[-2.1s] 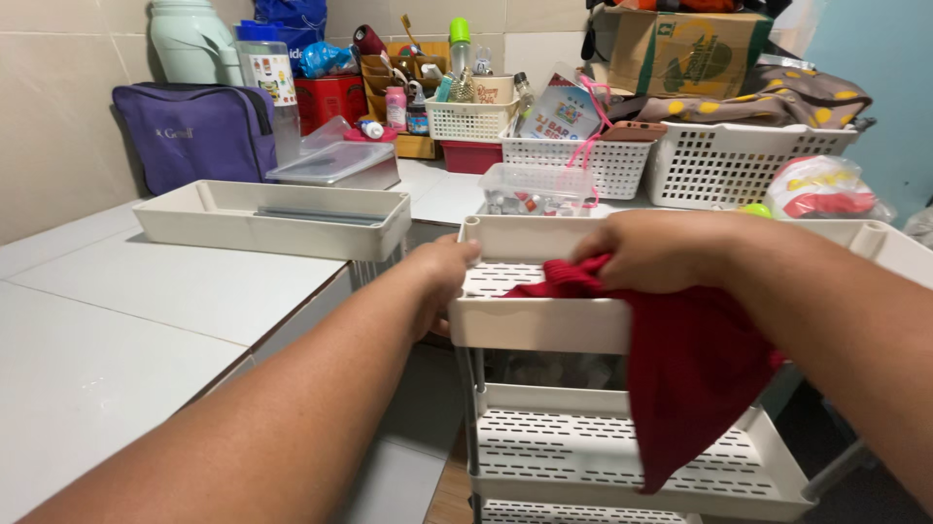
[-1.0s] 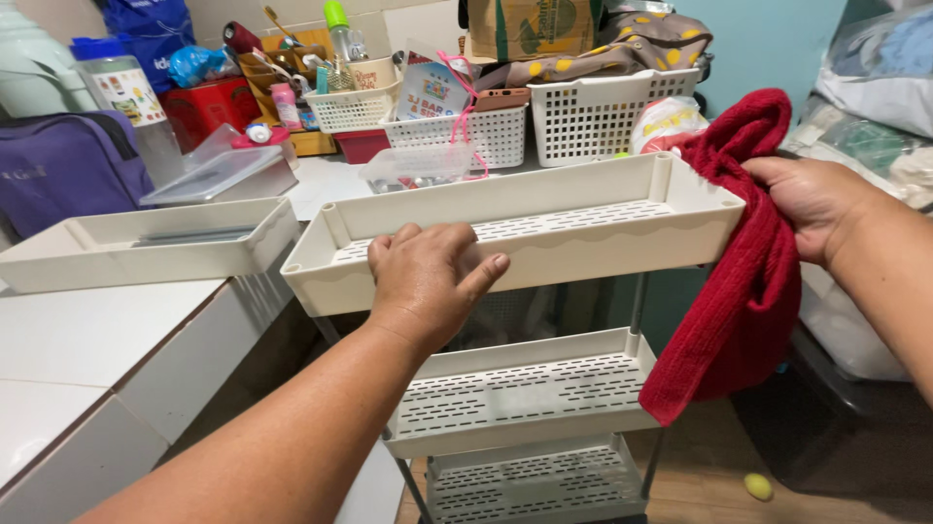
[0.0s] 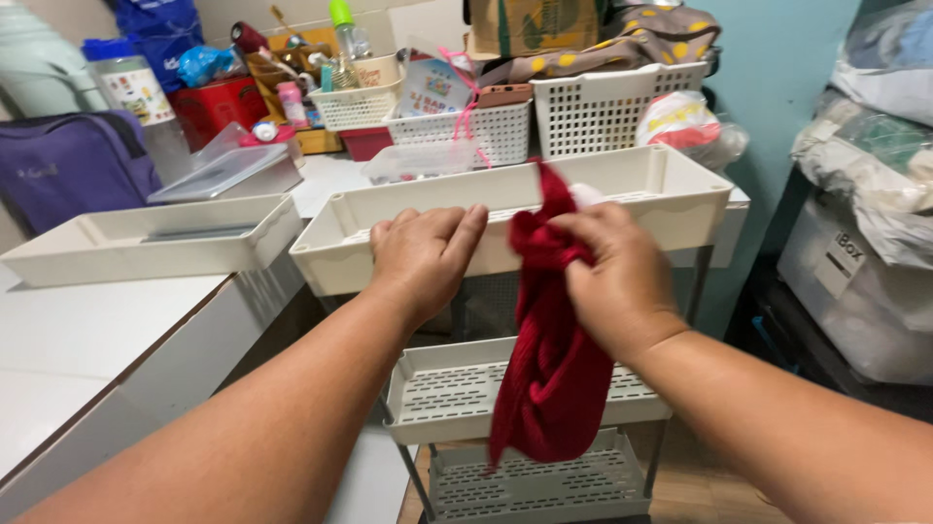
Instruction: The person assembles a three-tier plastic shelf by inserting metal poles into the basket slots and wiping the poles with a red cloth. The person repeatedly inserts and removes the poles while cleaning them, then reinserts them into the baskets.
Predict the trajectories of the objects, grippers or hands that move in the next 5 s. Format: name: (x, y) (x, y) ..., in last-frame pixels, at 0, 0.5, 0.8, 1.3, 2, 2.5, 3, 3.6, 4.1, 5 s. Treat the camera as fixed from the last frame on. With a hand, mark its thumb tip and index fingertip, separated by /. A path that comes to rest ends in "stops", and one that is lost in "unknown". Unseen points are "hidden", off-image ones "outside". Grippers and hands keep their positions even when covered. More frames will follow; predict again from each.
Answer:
red cloth: (554, 342) (619, 289) (477, 378) (484, 366) (371, 327) (312, 292) (195, 290) (156, 372) (141, 381) (174, 348)
three-tier white plastic shelf: (488, 357) (514, 355) (435, 374) (435, 374) (435, 374) (435, 374) (451, 388) (321, 391) stops
single white plastic shelf basket: (157, 240) (157, 240) (157, 240) (157, 240) (157, 240) (157, 240) (157, 240) (157, 240) (157, 240) (116, 249)
left hand: (478, 215)/(466, 250) (494, 207)/(484, 242) (500, 177)/(483, 204) (454, 227)/(436, 188) (308, 214)/(391, 235) (275, 255)/(299, 234) (120, 196)/(153, 201) outside/(21, 297) outside (109, 303)/(84, 299)
right hand: (577, 262)/(555, 228) (622, 219)/(633, 194) (476, 269)/(467, 225) (490, 275)/(484, 239) (366, 238)/(357, 196) (327, 238)/(383, 162) (315, 285)/(338, 206) (342, 279)/(349, 203) (284, 285)/(282, 207) (249, 261)/(231, 231)

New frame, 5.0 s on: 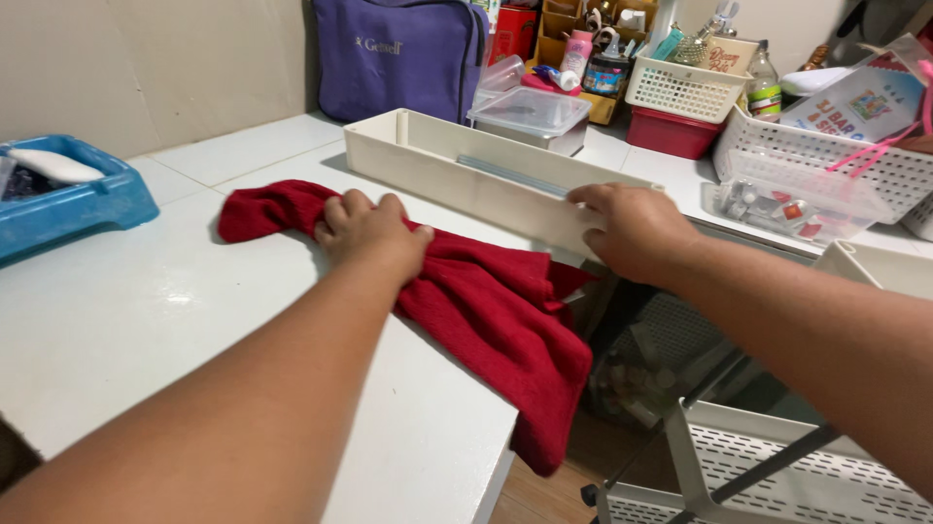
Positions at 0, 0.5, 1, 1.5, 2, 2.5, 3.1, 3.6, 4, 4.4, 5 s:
red cloth: (466, 298) (461, 303) (456, 305) (428, 279) (444, 318) (443, 318) (465, 320) (436, 303) (473, 320) (480, 330) (416, 316)
single white plastic shelf basket: (488, 182) (485, 218) (517, 232) stops
grey metal pole: hidden hidden hidden (470, 194) (444, 233) (517, 279) (458, 242) (664, 211) (546, 113) (589, 129) (817, 136)
left hand: (431, 229)/(397, 213) (428, 248)/(395, 220) (423, 248)/(392, 221) (367, 105)/(383, 124) (432, 167)/(382, 171) (317, 173)/(291, 202) (433, 180)/(388, 197) (333, 159)/(345, 182) (481, 163)/(443, 144) (508, 247)/(479, 182) (505, 211)/(504, 161)
right hand: (590, 240)/(570, 197) (566, 240)/(560, 233) (564, 252)/(561, 234) (492, 232)/(479, 225) (448, 264)/(446, 244) (595, 314)/(566, 292) (483, 292)/(476, 246) (638, 185)/(603, 180) (512, 207)/(505, 204) (551, 180)/(549, 190) (690, 184)/(677, 196)

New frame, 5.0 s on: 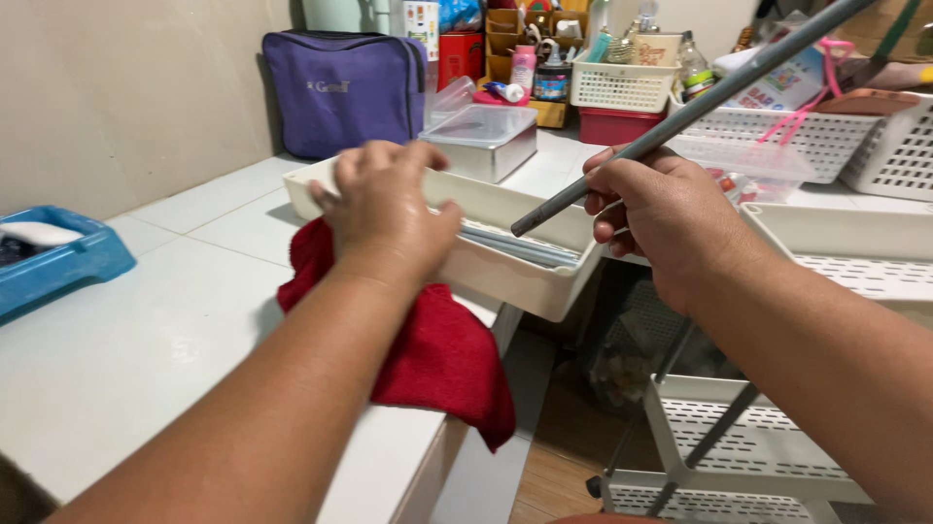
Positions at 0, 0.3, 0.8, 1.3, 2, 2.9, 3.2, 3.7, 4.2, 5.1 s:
three-tier white plastic shelf: (758, 422) (758, 422) (758, 422) (789, 403) (785, 408) (778, 413) (771, 411) (776, 409) stops
grey metal pole: (692, 114) (857, 128) outside outside (883, 149) outside outside outside outside outside
left hand: (449, 214)/(441, 170) (601, 253)/(598, 221) (696, 262)/(659, 239) (823, 326)/(680, 236) (815, 275)/(705, 241) (838, 286)/(695, 253) (825, 277)/(682, 249) (826, 284)/(683, 254) (815, 276)/(688, 247) (803, 282)/(689, 250)
right hand: (598, 169)/(592, 181) (712, 175)/(702, 190) (866, 184)/(835, 210) (844, 212)/(827, 204) (760, 203)/(756, 209) (841, 120)/(817, 202) (836, 114)/(781, 176) (903, 66)/(853, 169) (824, 109)/(803, 158) (744, 163)/(762, 183)

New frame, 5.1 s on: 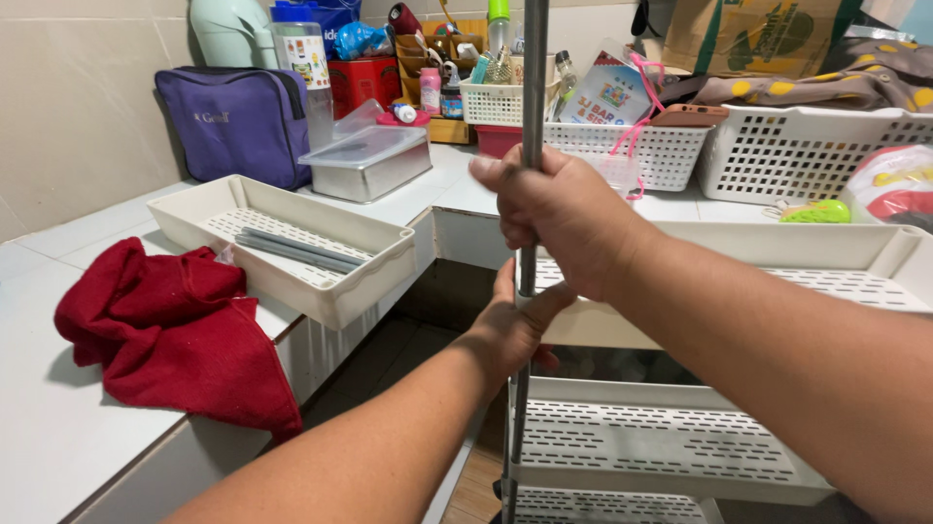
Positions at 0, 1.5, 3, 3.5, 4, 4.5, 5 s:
three-tier white plastic shelf: (663, 405) (679, 413) (708, 424) (676, 364) (623, 374) (608, 393) (600, 399)
grey metal pole: (532, 138) (358, 149) stops
left hand: (578, 284)/(524, 255) (477, 234)/(479, 256) (656, 278)/(628, 262) (715, 269)/(664, 300) (691, 292)/(651, 320) (708, 312)/(677, 338) (676, 314)/(632, 319)
right hand: (472, 173)/(505, 191) (734, 355)/(724, 298) (741, 321)/(720, 265) (719, 359)/(685, 306) (710, 360)/(695, 320) (696, 396)/(710, 349) (689, 421)/(699, 374)

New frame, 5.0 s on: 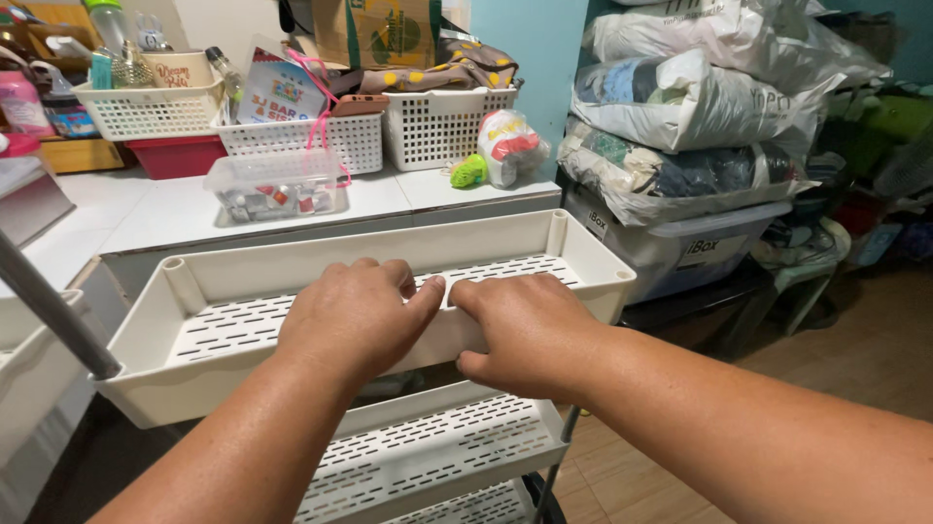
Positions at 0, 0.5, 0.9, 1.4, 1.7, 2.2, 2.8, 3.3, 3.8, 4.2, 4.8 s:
three-tier white plastic shelf: (408, 378) (423, 410) (427, 413) (385, 428) (390, 421) (406, 418) (396, 425) (393, 425) (404, 431) (404, 431) (421, 436)
grey metal pole: hidden hidden hidden hidden hidden (132, 337) outside (92, 323) (279, 250) (429, 215) (435, 280)
left hand: (438, 283)/(408, 300) (404, 310)/(379, 313) (295, 328)/(297, 307) (22, 352)/(17, 338) (88, 313)/(110, 280) (66, 355)/(91, 347) (56, 309)/(52, 263) (206, 295)/(206, 244) (287, 126)/(320, 96) (327, 281)/(327, 279) (332, 327)/(294, 362)
right hand: (474, 361)/(469, 322) (488, 358)/(468, 315) (327, 376)/(303, 271) (219, 375)/(216, 286) (227, 359)/(260, 334) (231, 360)/(260, 335) (232, 360)/(260, 330) (204, 380)/(229, 288) (223, 319)/(225, 316) (366, 235)/(349, 236) (472, 327)/(470, 315)

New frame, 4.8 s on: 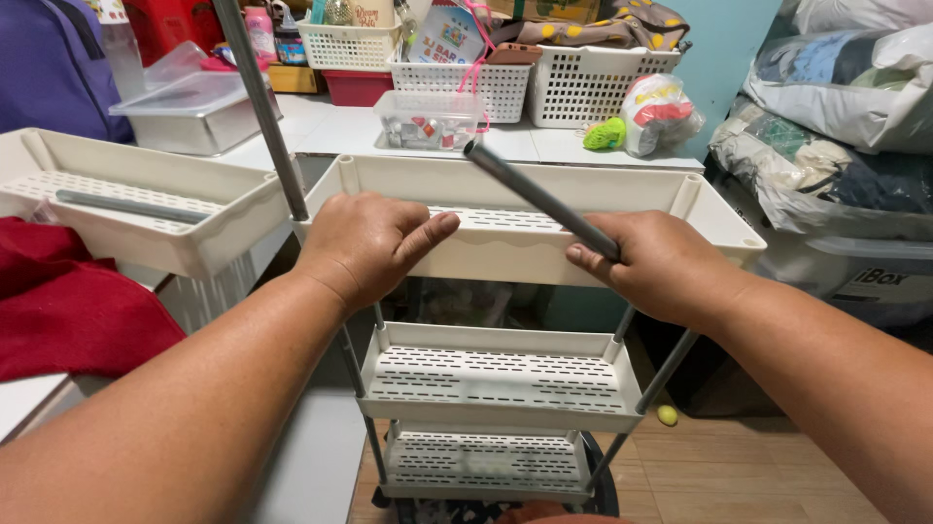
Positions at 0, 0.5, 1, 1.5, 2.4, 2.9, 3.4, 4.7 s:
three-tier white plastic shelf: (503, 342) (535, 349) (519, 345) (536, 314) (542, 323) (511, 347) (520, 352) (497, 368)
grey metal pole: (547, 204) (538, 206) (608, 163) (819, 171) (672, 192) (710, 184) (691, 205) (729, 174)
left hand: (450, 223)/(414, 249) (472, 222)/(410, 270) (474, 206)/(472, 223) (469, 107)/(475, 146) (523, 236)/(518, 228) (458, 200)/(498, 195) (442, 207)/(485, 164) (497, 303)/(506, 243)
right hand: (573, 253)/(573, 245) (580, 262)/(583, 260) (586, 230)/(557, 218) (767, 140)/(730, 159) (626, 187)/(579, 220) (674, 149)/(620, 177) (659, 175)/(612, 190) (675, 156)/(618, 215)

